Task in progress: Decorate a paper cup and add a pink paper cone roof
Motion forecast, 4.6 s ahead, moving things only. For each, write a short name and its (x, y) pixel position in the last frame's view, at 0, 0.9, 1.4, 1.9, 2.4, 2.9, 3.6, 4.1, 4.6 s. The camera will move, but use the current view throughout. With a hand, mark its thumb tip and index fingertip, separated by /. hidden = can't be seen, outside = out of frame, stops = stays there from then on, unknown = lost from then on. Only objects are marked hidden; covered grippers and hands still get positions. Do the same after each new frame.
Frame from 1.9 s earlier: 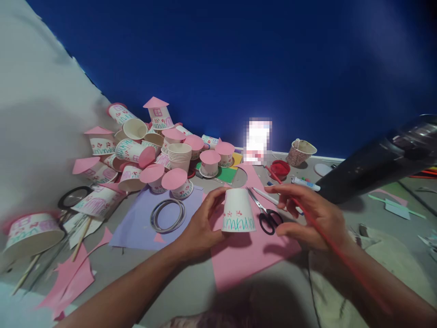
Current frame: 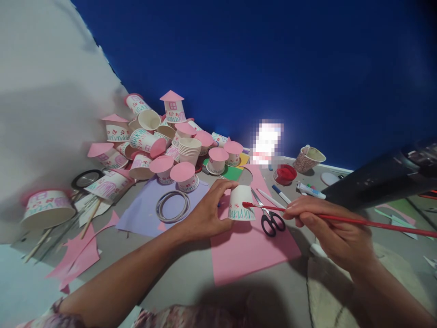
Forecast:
left hand: (231, 219)/(242, 186) (229, 220)/(242, 187) (230, 221)/(242, 189) (240, 222)/(244, 190) (238, 223)/(244, 190) (238, 225)/(245, 192) (240, 225)/(246, 195) (240, 226)/(246, 194) (237, 225)/(246, 192)

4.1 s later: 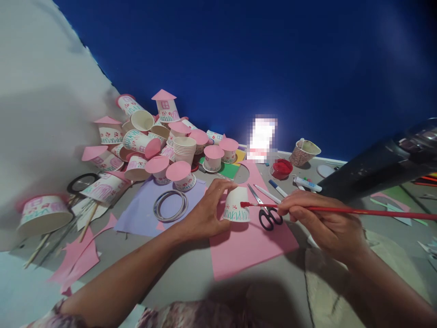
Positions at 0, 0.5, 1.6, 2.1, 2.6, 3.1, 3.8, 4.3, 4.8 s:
long red paintbrush: (328, 209) (331, 208) (334, 201) (379, 178) (340, 155) (345, 159) (353, 153) (338, 156) (367, 148)
left hand: (237, 222)/(242, 190) (234, 221)/(241, 188) (232, 224)/(245, 191) (235, 220)/(240, 188) (231, 215)/(238, 190) (224, 212)/(230, 187) (231, 209)/(231, 185) unknown
right hand: (292, 206)/(280, 216) (294, 207)/(284, 214) (300, 200)/(291, 204) (328, 167)/(317, 174) (310, 149)/(302, 162) (307, 152)/(302, 165) (310, 151)/(305, 163) (303, 155)/(298, 165) (322, 147)/(314, 160)

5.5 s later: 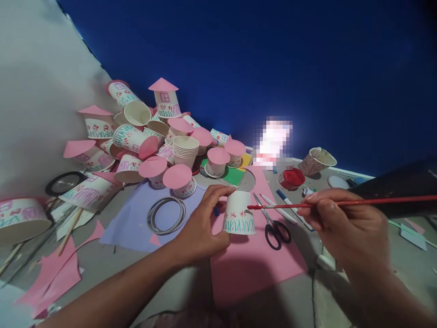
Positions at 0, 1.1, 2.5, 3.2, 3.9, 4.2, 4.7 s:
long red paintbrush: (338, 203) (334, 205) (335, 206) (340, 205) (344, 206) (345, 206) (349, 206)
right hand: (314, 199)/(309, 204) (302, 202)/(298, 206) (309, 201)/(305, 206) (321, 201)/(315, 208) (318, 202)/(312, 208) (316, 202)/(310, 206) (319, 201)/(314, 208)

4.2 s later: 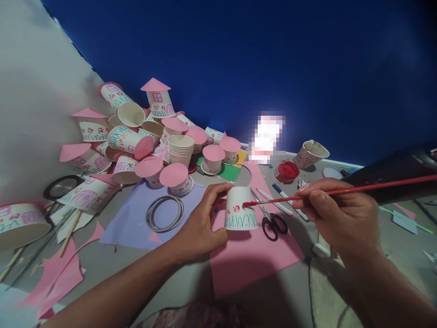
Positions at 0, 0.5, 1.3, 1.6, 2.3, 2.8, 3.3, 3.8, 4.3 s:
long red paintbrush: (333, 192) (336, 192) (335, 194) (335, 194) (340, 192) (339, 192) (337, 194) (337, 193) (350, 192)
right hand: (307, 190)/(301, 195) (309, 189)/(305, 196) (308, 192)/(304, 199) (309, 192)/(305, 199) (315, 189)/(309, 197) (312, 189)/(309, 196) (308, 192)/(304, 198) (309, 191)/(306, 198) (326, 186)/(317, 193)

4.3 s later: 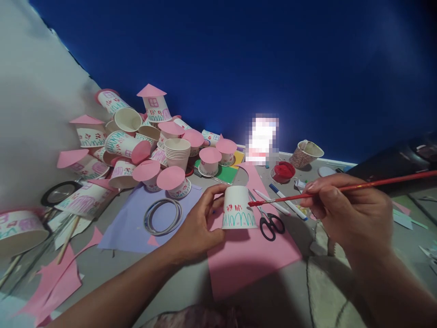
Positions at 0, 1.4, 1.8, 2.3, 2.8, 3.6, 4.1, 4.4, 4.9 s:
white paper cup with green and red drawings: (238, 208) (239, 208) (240, 209) (238, 208) (239, 207) (240, 210) (240, 210) (241, 210) (246, 214)
long red paintbrush: (339, 190) (334, 190) (335, 189) (338, 189) (339, 189) (340, 189) (347, 187) (346, 216) (287, 237)
left hand: (228, 234)/(230, 190) (233, 235)/(230, 191) (233, 235)/(231, 192) (234, 234)/(231, 192) (235, 233)/(232, 191) (233, 236)/(231, 191) (234, 234)/(230, 191) (240, 237)/(232, 191) (240, 247)/(233, 183)
right hand: (316, 184)/(309, 192) (313, 187)/(308, 194) (313, 186)/(307, 193) (316, 185)/(311, 192) (315, 185)/(310, 194) (315, 185)/(308, 192) (325, 181)/(317, 189) (287, 204)/(286, 185) (254, 238)/(254, 193)

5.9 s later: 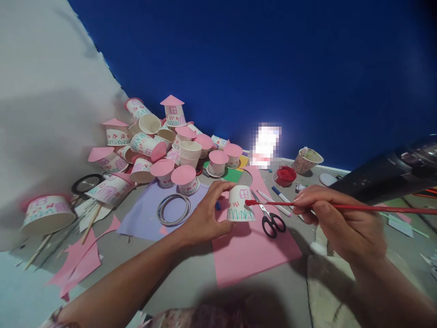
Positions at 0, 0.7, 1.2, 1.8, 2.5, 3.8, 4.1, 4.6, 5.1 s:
long red paintbrush: (336, 206) (334, 209) (334, 210) (339, 209) (337, 209) (348, 208) stops
right hand: (313, 201)/(298, 207) (309, 206)/(293, 211) (310, 207)/(293, 213) (315, 205)/(298, 213) (314, 208)/(297, 216) (326, 205)/(307, 212) (320, 204)/(303, 212) stops

